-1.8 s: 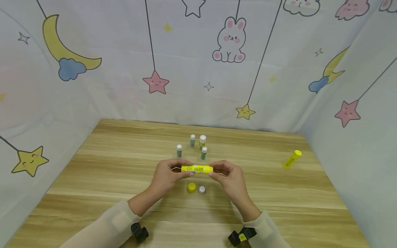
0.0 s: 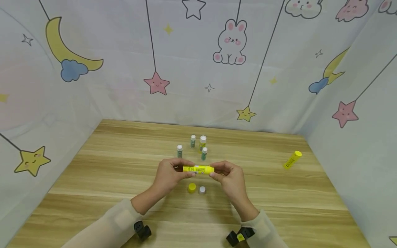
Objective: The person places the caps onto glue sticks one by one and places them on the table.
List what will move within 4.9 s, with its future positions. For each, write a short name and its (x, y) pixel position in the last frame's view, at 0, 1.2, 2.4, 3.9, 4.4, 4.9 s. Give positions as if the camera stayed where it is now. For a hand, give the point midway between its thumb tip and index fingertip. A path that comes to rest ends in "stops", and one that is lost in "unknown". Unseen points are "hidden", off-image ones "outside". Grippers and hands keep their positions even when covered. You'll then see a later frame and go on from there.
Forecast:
yellow glue stick: (198, 169) (204, 168) (237, 164) (282, 161) stops
right hand: (206, 169) (212, 167) (245, 161) (282, 152) stops

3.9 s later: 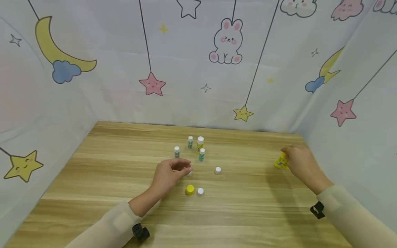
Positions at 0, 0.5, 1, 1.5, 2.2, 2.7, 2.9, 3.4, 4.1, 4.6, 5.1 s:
yellow glue stick: (200, 145) (200, 145) (200, 145) (200, 145) (200, 145) (200, 145) (200, 145) (199, 145) (203, 144) (211, 146) (214, 148)
left hand: (188, 166) (188, 168) (187, 169) (185, 171) (189, 178) (190, 181) (190, 182) (188, 183) (188, 184) (190, 187) (191, 188)
right hand: (280, 152) (279, 153) (281, 152) (257, 152) (213, 148) (201, 145) (199, 145) (195, 146) (197, 146) (205, 144) (209, 148)

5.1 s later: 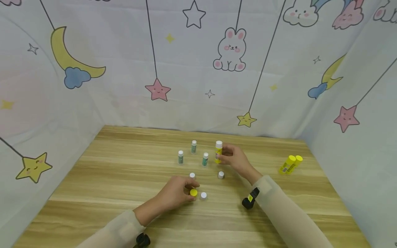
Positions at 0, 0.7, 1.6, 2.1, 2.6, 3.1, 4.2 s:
yellow glue stick: (218, 152) (222, 162) (218, 171) (216, 174) stops
yellow glue stick cap: (194, 194) (194, 193) (194, 188) (197, 182) (197, 176) (196, 173) (197, 172)
left hand: (194, 192) (194, 193) (194, 187) (195, 180) (194, 175) (193, 172) (192, 170)
right hand: (213, 152) (216, 161) (213, 170) (210, 174) stops

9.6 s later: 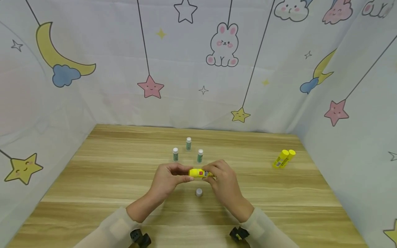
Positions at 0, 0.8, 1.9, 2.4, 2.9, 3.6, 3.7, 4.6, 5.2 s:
yellow glue stick: (205, 174) (205, 173) (202, 175) (206, 174) (221, 169) (242, 165) (247, 164) (273, 160) (273, 160)
yellow glue stick cap: (194, 173) (195, 173) (195, 173) (201, 172) (220, 166) (246, 160) (250, 159) (277, 154) (277, 153)
left hand: (190, 172) (191, 172) (193, 171) (194, 171) (190, 171) (182, 168) (180, 167) (175, 165) (172, 163)
right hand: (199, 173) (200, 173) (192, 173) (197, 172) (214, 166) (238, 159) (243, 158) (269, 153) (271, 153)

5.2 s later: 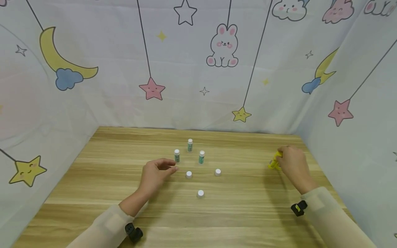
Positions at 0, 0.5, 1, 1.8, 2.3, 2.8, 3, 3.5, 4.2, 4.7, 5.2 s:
left hand: (174, 164) (168, 160) (169, 157) (173, 155) stops
right hand: (273, 153) (273, 153) (272, 155) (243, 162) (229, 165) (218, 166) (215, 167) (213, 170) (208, 175) (196, 186) (194, 190)

